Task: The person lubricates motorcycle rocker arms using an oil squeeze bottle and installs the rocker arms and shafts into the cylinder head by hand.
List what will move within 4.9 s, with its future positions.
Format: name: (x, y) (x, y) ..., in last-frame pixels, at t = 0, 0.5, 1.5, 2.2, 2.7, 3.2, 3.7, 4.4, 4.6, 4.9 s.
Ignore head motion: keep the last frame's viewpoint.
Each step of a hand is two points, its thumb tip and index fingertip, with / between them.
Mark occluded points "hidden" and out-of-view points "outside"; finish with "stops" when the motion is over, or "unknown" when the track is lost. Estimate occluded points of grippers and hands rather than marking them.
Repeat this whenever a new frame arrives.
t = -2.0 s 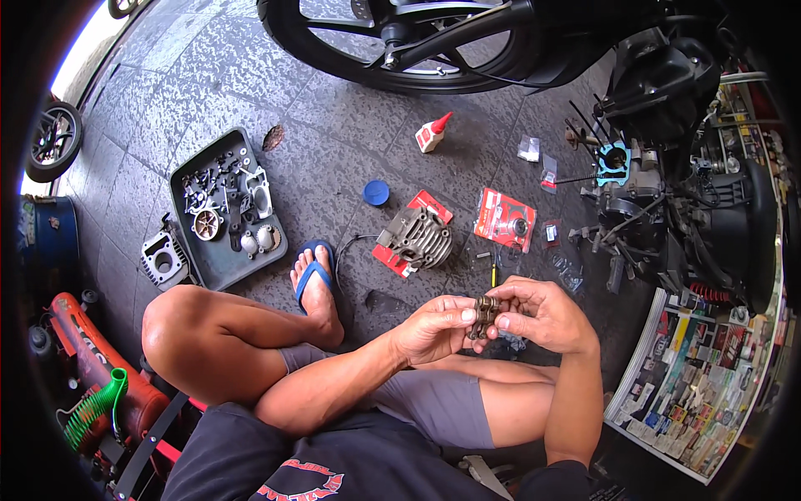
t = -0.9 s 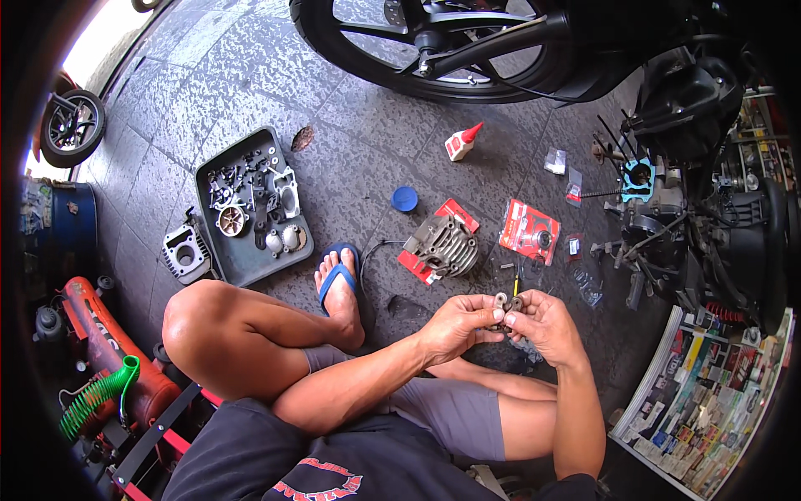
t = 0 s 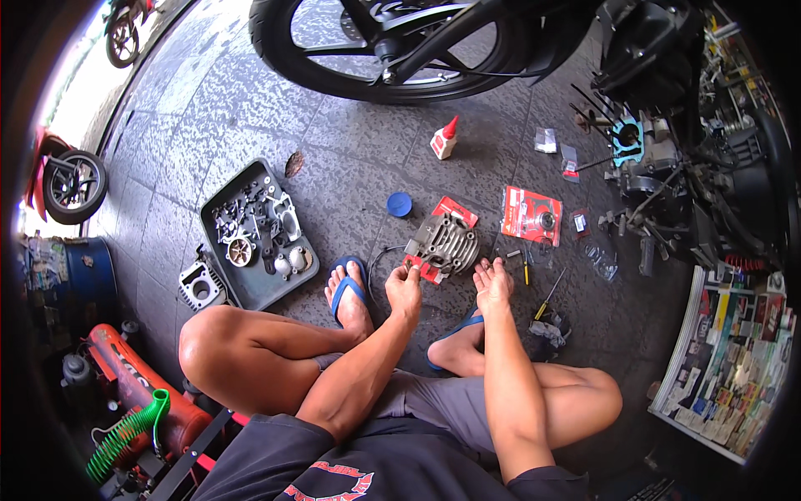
finned metal cylinder head: (446, 244) (446, 244) (446, 244) (448, 232) (456, 217) (450, 224) (449, 236) stops
metal rocker arm: (489, 263) (490, 261) (485, 262) (496, 228) (501, 203) (495, 218) (496, 238) (441, 267) stops
metal rocker arm: (408, 266) (403, 266) (404, 261) (407, 243) (419, 222) (404, 237) (411, 256) (406, 262) stops
left hand: (417, 263)/(417, 266) (411, 261)/(412, 266) (412, 260)/(413, 265) (414, 242)/(415, 246) (424, 220)/(424, 220) (408, 234)/(411, 235) (415, 252)/(418, 254) (409, 257)/(412, 257) stops
right hand: (498, 254)/(492, 255) (485, 254)/(482, 256) (481, 258)/(480, 260) (492, 224)/(488, 229) (497, 195)/(497, 202) (489, 214)/(488, 218) (489, 235)/(489, 238) (440, 264)/(448, 268) (437, 259)/(444, 261) (438, 262)/(444, 261)

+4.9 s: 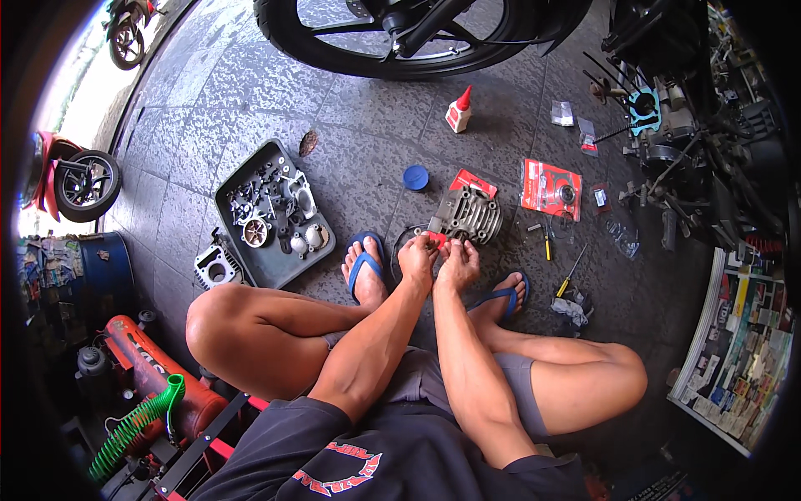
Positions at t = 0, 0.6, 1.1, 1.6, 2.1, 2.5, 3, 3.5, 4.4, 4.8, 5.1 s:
metal rocker arm: (457, 239) (458, 238) (460, 236) (462, 235) hidden hidden hidden hidden (455, 233) (481, 211) (503, 183)
metal rocker arm: (421, 234) hidden hidden hidden hidden hidden hidden hidden (442, 224) (451, 218) (446, 234)
left hand: (426, 229)/(427, 230) (441, 231)/(442, 233) (453, 234)/(452, 232) (453, 232)/(454, 230) (443, 230)/(445, 230) (442, 229)/(443, 230) (441, 228)/(443, 228) (437, 226)/(437, 228) (442, 215)/(446, 224) (451, 210)/(454, 226) (448, 225)/(454, 237)
right hand: (458, 237)/(464, 236) (461, 239)/(466, 232) (457, 242)/(462, 229) (459, 238)/(465, 231) (459, 234)/(457, 234) (460, 232)/(459, 234) (461, 230)/(458, 228) (461, 232)/(459, 230) (455, 233)/(459, 225) (484, 211)/(482, 208) (509, 182)/(507, 178)

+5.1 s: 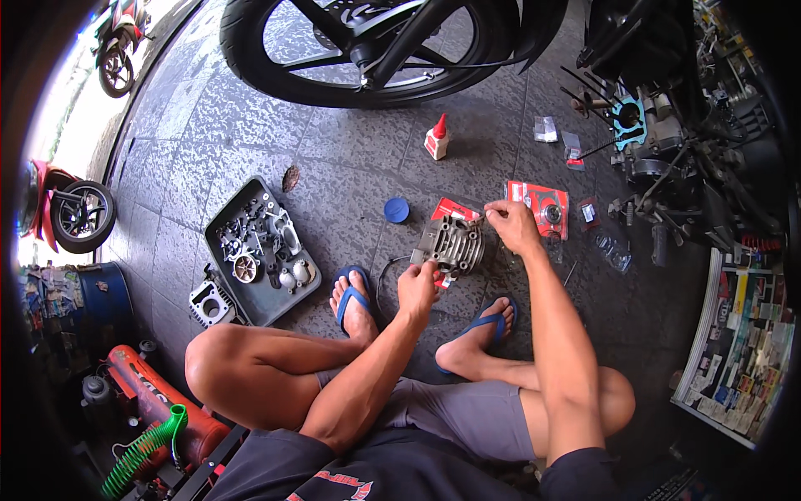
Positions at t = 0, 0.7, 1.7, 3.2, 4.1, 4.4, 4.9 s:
metal rocker arm: (486, 210) (460, 224) (462, 224) (464, 226) (467, 220) (465, 225) (462, 228)
metal rocker arm: (430, 266) (421, 299) (413, 285) hidden hidden hidden (426, 248)
left hand: (432, 257)/(438, 268) (430, 291)/(424, 294) (422, 277)/(416, 280) (426, 229)/(415, 224) (430, 238)/(404, 224) stops
right hand: (491, 209)/(489, 204) (467, 217)/(462, 213) (468, 217)/(463, 218) (469, 223)/(464, 220) (476, 217)/(472, 213) (472, 224)/(469, 221) (468, 225)/(469, 226)

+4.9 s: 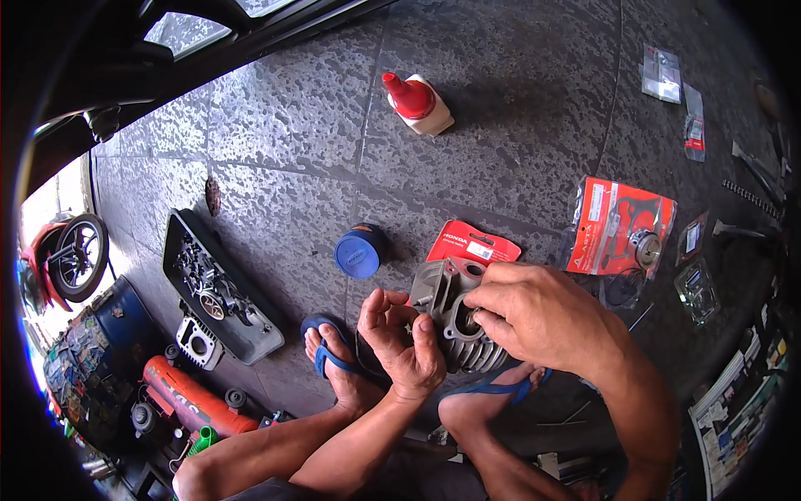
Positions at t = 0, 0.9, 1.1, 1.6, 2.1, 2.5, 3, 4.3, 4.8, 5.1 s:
metal rocker arm: (409, 331) (418, 302) (420, 302) (420, 301) (419, 300) (285, 307) (102, 296) hidden hidden hidden
left hand: (426, 314)/(374, 287) (433, 312)/(385, 285) (433, 312)/(387, 285) (431, 311)/(387, 282) (430, 291)/(388, 266) (312, 316)/(367, 294) (111, 314)/(101, 282) (230, 234)/(233, 234) (188, 235)/(184, 232) (176, 276)/(177, 268)
right hand: (486, 312)/(488, 308) (482, 315)/(486, 310) (485, 311)/(493, 306) (489, 310)/(486, 303) (532, 313)/(520, 296) (577, 414)/(574, 387) (619, 478)/(632, 452) (687, 430)/(697, 408) (689, 426)/(692, 408) (669, 422)/(675, 401)

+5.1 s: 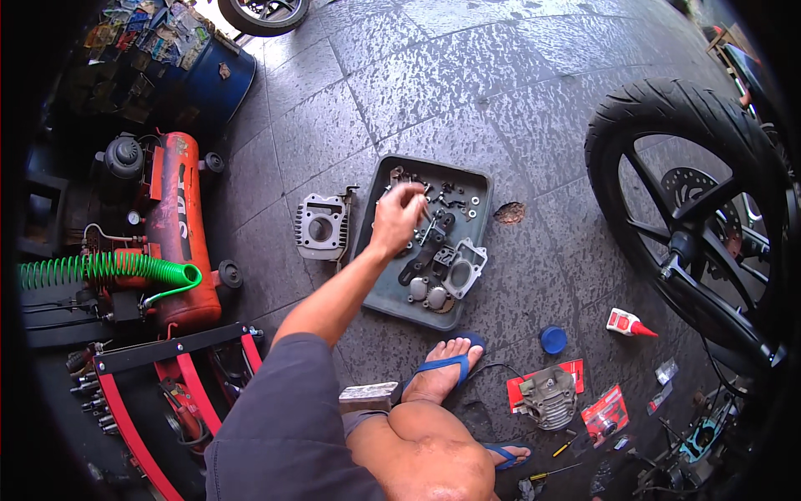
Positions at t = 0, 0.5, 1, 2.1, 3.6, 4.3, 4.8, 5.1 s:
steel rocker shaft: (425, 207) (506, 358) (506, 359) (504, 365) (522, 383) (562, 395) (533, 438) (518, 457)
steel rocker shaft: hidden hidden hidden hidden hidden (538, 398) (582, 496) outside
round ribbed metal cover: (390, 234) (390, 234) (390, 234) (390, 234) (384, 283) (379, 278) stops
left hand: (423, 192)/(425, 187) (504, 334)/(505, 338) (506, 350)/(510, 352) (502, 339)/(510, 331) (397, 244)/(387, 249) (540, 403)/(547, 395) outside/(584, 492) outside
right hand: outside/(591, 498) (502, 357)/(511, 339) (508, 356)/(505, 360) (499, 358)/(504, 353) (524, 386)/(528, 382) (565, 410)/(570, 399) (570, 500)/(582, 490) outside

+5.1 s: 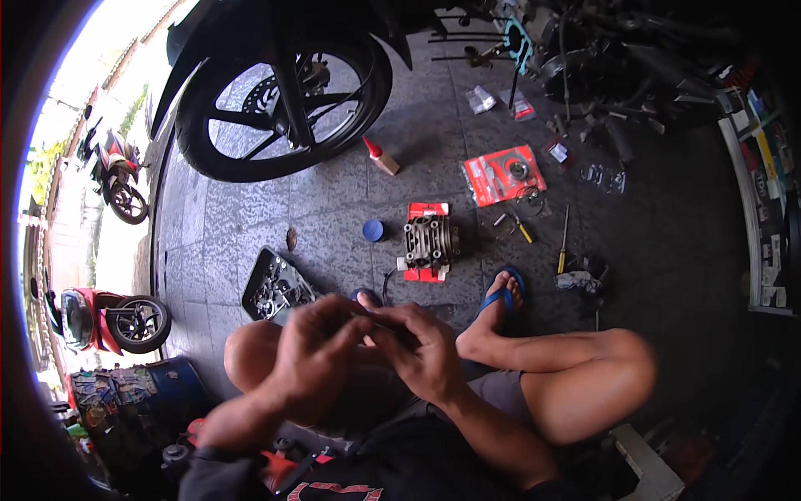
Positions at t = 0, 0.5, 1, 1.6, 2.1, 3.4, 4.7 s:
steel rocker shaft: (385, 299) (435, 324) (422, 326) (420, 328) (418, 331) hidden (462, 228)
steel rocker shaft: (370, 318) (426, 323) (413, 323) (421, 321) (423, 326) hidden (467, 225)
left hand: (367, 316)/(370, 316) (412, 320)/(421, 322) (411, 324)/(422, 323) (400, 317)/(412, 317) (403, 318)/(419, 325) (423, 308)/(429, 310) (375, 246)/(378, 242)
right hand: (379, 328)/(377, 310) (429, 330)/(431, 317) (426, 321)/(427, 320) (429, 336)/(425, 311) (423, 335)/(424, 315) (432, 322)/(432, 319) (462, 232)/(457, 234)

